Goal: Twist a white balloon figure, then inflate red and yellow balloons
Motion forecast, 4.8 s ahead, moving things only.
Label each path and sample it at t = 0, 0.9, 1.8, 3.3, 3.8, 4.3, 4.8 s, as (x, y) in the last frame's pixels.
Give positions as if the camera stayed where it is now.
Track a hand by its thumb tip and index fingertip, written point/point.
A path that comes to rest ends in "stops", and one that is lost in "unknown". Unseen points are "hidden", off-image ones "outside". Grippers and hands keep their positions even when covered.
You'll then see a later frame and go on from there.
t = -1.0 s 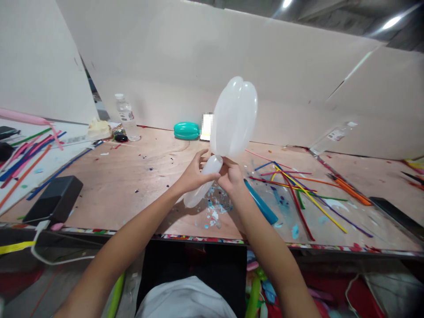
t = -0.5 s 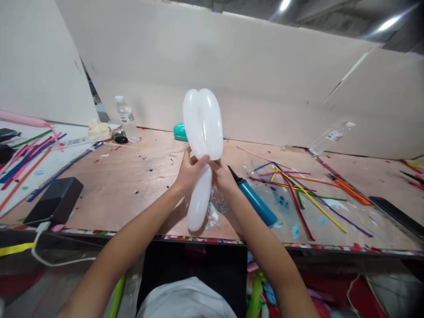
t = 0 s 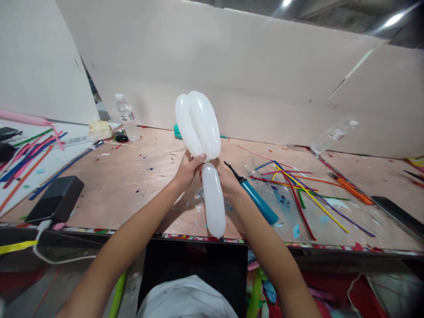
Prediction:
white twisted balloon figure: (201, 141) (197, 142) (191, 149) (207, 143) (205, 142) (216, 138) (220, 141)
left hand: (208, 155)/(206, 149) (203, 151)/(202, 142) (190, 142)/(199, 145) (207, 166)/(201, 143) (208, 161)/(193, 147) (211, 165)/(204, 151) (212, 165)/(208, 147)
right hand: (209, 157)/(204, 162) (204, 175)/(199, 165) (199, 180)/(205, 167) (214, 161)/(212, 167) (207, 170)/(204, 175) (216, 161)/(217, 171) (214, 164)/(215, 173)

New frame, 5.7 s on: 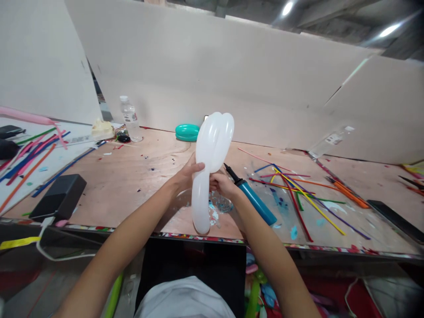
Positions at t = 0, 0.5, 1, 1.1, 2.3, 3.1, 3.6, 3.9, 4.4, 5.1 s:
white twisted balloon figure: (212, 153) (201, 140) (206, 133) (207, 135) (197, 136) (223, 119) (220, 121) (198, 131) (198, 125) (196, 124)
left hand: (205, 166)/(213, 155) (205, 160)/(200, 143) (213, 155)/(204, 137) (212, 155)/(205, 140) (203, 156)/(205, 151) (222, 164)/(209, 139) (220, 157)/(209, 135) (194, 147)/(203, 146) (206, 155)/(201, 144) (207, 161)/(200, 147)
right hand: (209, 181)/(218, 183) (209, 167)/(210, 166) unknown

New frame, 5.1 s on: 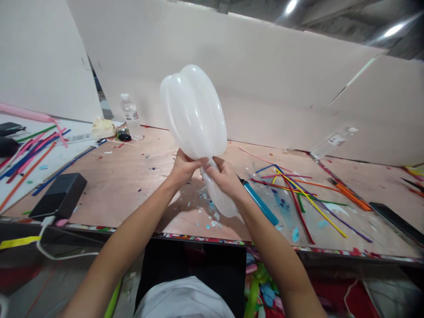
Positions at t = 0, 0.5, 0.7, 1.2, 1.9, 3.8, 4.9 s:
white twisted balloon figure: (198, 124) (193, 121) (191, 125) (201, 129) (205, 148) (200, 138) (187, 136)
left hand: (209, 161)/(201, 147) (209, 159)/(202, 146) (209, 156)/(200, 143) (194, 145)/(198, 140) (187, 161)/(209, 164) (213, 159)/(208, 150) (202, 150)/(189, 143)
right hand: (203, 164)/(201, 166) (206, 166)/(205, 164) (203, 165)/(206, 164) (208, 162)/(206, 167) (202, 177)/(204, 187) (215, 161)/(206, 160) (202, 170)/(201, 176)

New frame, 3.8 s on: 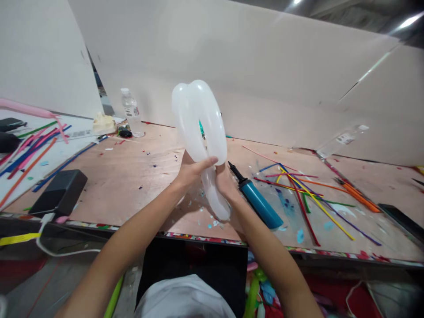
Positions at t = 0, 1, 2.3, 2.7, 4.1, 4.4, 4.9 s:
white twisted balloon figure: (202, 135) (188, 132) (207, 122) (256, 101) (224, 144) (243, 136) (249, 140)
left hand: (216, 157)/(211, 147) (204, 147)/(191, 140) unknown
right hand: (218, 159)/(208, 158) (204, 168)/(203, 174) (208, 164)/(209, 176) (223, 153)/(221, 166) (226, 159)/(224, 162) (232, 157)/(232, 160) (228, 154)/(227, 160)

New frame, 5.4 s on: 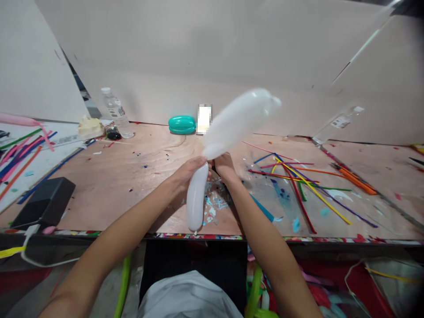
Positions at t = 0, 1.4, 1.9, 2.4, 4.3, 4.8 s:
white twisted balloon figure: (229, 131) (189, 142) (184, 120) (197, 68) (194, 143) (202, 156)
left hand: (209, 158)/(209, 162) (185, 151)/(196, 158) (198, 153)/(185, 137) (212, 140)/(187, 118) unknown
right hand: (209, 151)/(210, 159) (193, 168)/(193, 176) (198, 159)/(202, 172) (204, 147)/(201, 151) (195, 178)/(192, 181) (197, 187)/(197, 187)

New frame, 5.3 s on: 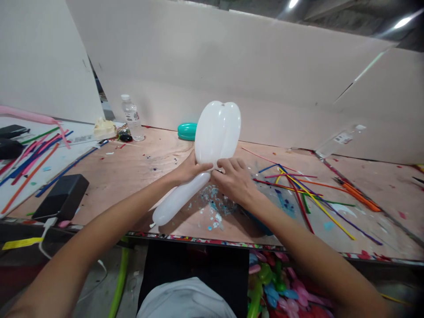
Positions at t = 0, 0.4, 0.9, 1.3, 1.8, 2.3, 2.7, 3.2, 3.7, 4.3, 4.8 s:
white twisted balloon figure: (215, 143) (223, 125) (245, 114) (202, 106) (194, 133) (219, 134) (213, 110) (212, 121) (216, 148) (217, 153) (208, 143)
left hand: (208, 164)/(205, 147) (217, 165)/(207, 141) (226, 158)/(214, 129) (225, 150)/(200, 133) (202, 143)/(201, 142) (205, 144)/(196, 144) (223, 147)/(218, 132) (215, 127)/(212, 127) (218, 125)/(217, 129) (220, 133)/(214, 132) (207, 121)/(205, 124)
right hand: (215, 174)/(214, 175) (216, 163)/(218, 171) (216, 153)/(216, 150) (220, 148)/(218, 153) (213, 153)/(211, 154) (217, 152)/(214, 155) (214, 146)/(209, 147) (211, 135)/(210, 138) (216, 136)/(217, 139) (223, 143)/(221, 146) (226, 136)/(226, 136)

